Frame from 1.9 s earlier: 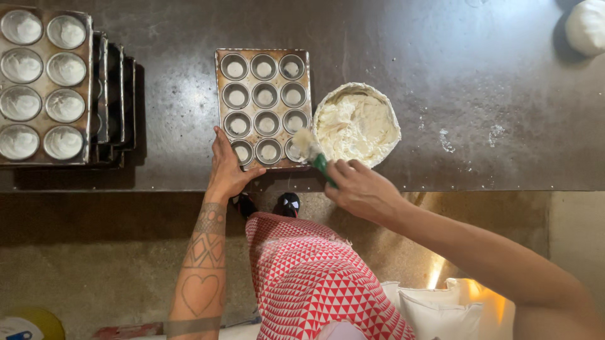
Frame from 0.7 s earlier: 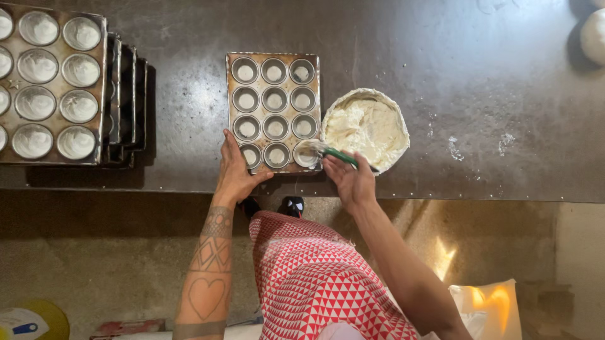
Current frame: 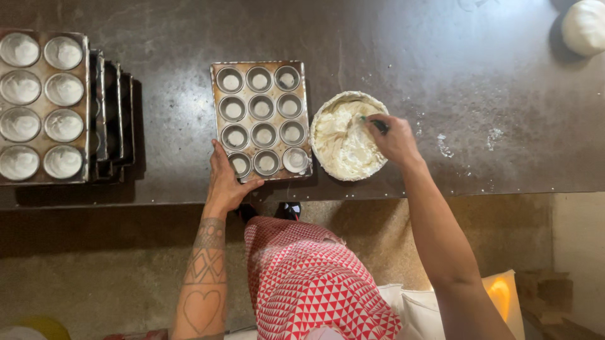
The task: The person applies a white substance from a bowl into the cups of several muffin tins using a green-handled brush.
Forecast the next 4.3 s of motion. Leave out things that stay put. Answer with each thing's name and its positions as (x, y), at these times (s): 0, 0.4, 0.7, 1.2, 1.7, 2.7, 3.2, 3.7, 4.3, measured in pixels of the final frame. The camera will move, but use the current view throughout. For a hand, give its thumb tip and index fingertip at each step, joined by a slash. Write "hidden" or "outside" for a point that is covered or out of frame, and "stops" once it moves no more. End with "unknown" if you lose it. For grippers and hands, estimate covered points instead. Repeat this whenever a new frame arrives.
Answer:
green-handled brush: (371, 123) (303, 173) (267, 165) (318, 172) (371, 116) (251, 150) (340, 160) (374, 124) (337, 127)
left hand: (263, 182)/(210, 140) (260, 185)/(213, 143) (254, 182)/(216, 142) (257, 182)/(222, 146) (252, 183)/(219, 144) (249, 184)/(224, 142) (258, 187)/(215, 141) (261, 187)/(217, 139) (263, 186)/(218, 137)
right hand: (367, 124)/(368, 118) (319, 194)/(307, 182) (267, 189)/(271, 181) (338, 181)/(327, 171) (371, 113)/(372, 113) (245, 149)/(246, 152) (357, 158)/(347, 155) (371, 118)/(370, 122) (347, 135)/(346, 122)

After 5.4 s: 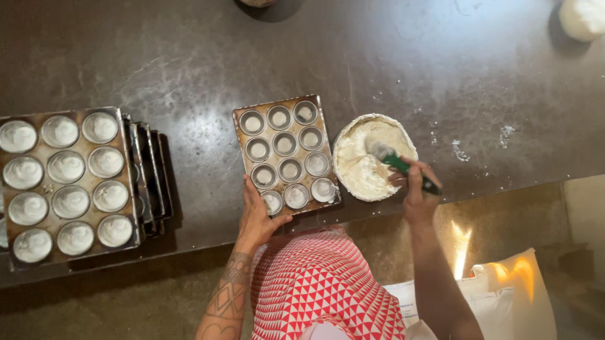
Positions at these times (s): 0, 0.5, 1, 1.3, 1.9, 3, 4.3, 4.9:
green-handled brush: (401, 165) (404, 141) (300, 177) (301, 153) (413, 140) (281, 164) (312, 142) (414, 147)
right hand: (414, 167)/(404, 158) (410, 135)/(401, 137) (312, 193)/(304, 185) (305, 146)/(300, 156) (421, 132)/(411, 134) (287, 151)/(278, 159) (312, 155)/(310, 151) (423, 142)/(414, 142)

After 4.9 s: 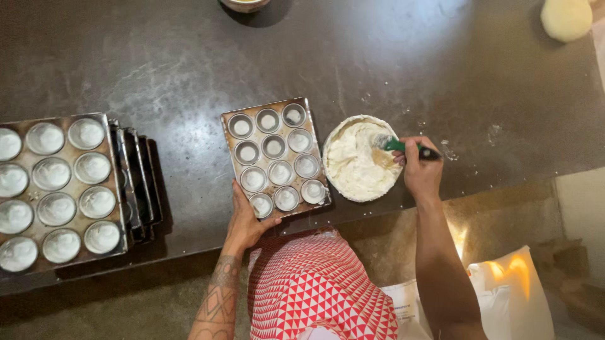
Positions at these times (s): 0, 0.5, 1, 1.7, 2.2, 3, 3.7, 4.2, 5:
green-handled brush: (403, 147) (351, 148) (272, 137) (397, 129) (314, 162) (288, 142) (377, 131) (292, 118) (389, 137)
right hand: (411, 142)/(402, 142) (360, 146)/(357, 143) (263, 132)/(272, 140) (404, 120)/(397, 123) (323, 169)/(319, 155) (311, 142)/(293, 139) (376, 127)/(373, 128) (296, 125)/(296, 121) (396, 130)/(388, 133)

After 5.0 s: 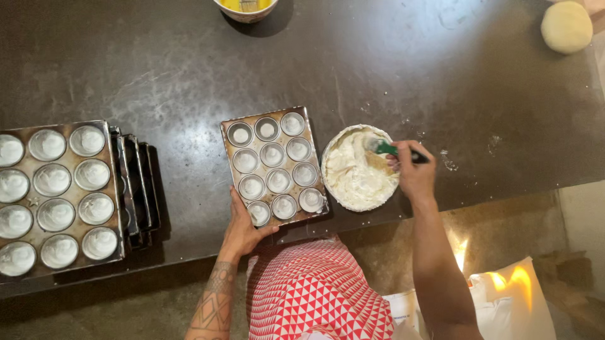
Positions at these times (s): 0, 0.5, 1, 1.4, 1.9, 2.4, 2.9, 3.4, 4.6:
green-handled brush: (393, 150) (311, 144) (279, 112) (369, 140) (374, 138) (253, 141) (297, 138) (319, 206) (337, 180)
twelve-cup metal muffin tin: (274, 168) (274, 168) (274, 168) (274, 168) (274, 168) (274, 168) (274, 168) (282, 165) (27, 176)
left hand: (278, 229)/(229, 188) (279, 229)/(230, 187) (279, 229)/(230, 186) (279, 227)/(231, 187) (278, 227)/(230, 185) (283, 229)/(234, 187) (282, 229)/(233, 187) (263, 221)/(248, 212) (134, 192)/(115, 193)
right hand: (400, 143)/(393, 146) (322, 163)/(313, 149) (282, 99)/(281, 109) (388, 134)/(374, 134) (380, 130)/(375, 133) (268, 146)/(249, 143) (319, 137)/(303, 136) (333, 202)/(321, 203) (364, 180)/(346, 175)

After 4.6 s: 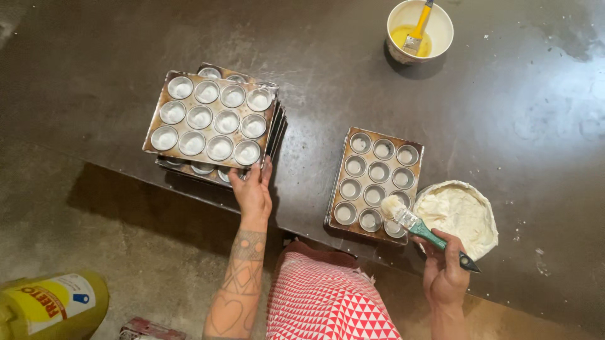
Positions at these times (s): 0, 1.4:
green-handled brush: (425, 232) (489, 252)
twelve-cup metal muffin tin: (212, 119) (225, 141)
left hand: (257, 164)/(241, 159) (350, 251)/(323, 201)
right hand: (455, 243)/(435, 233) (497, 250)/(491, 250)

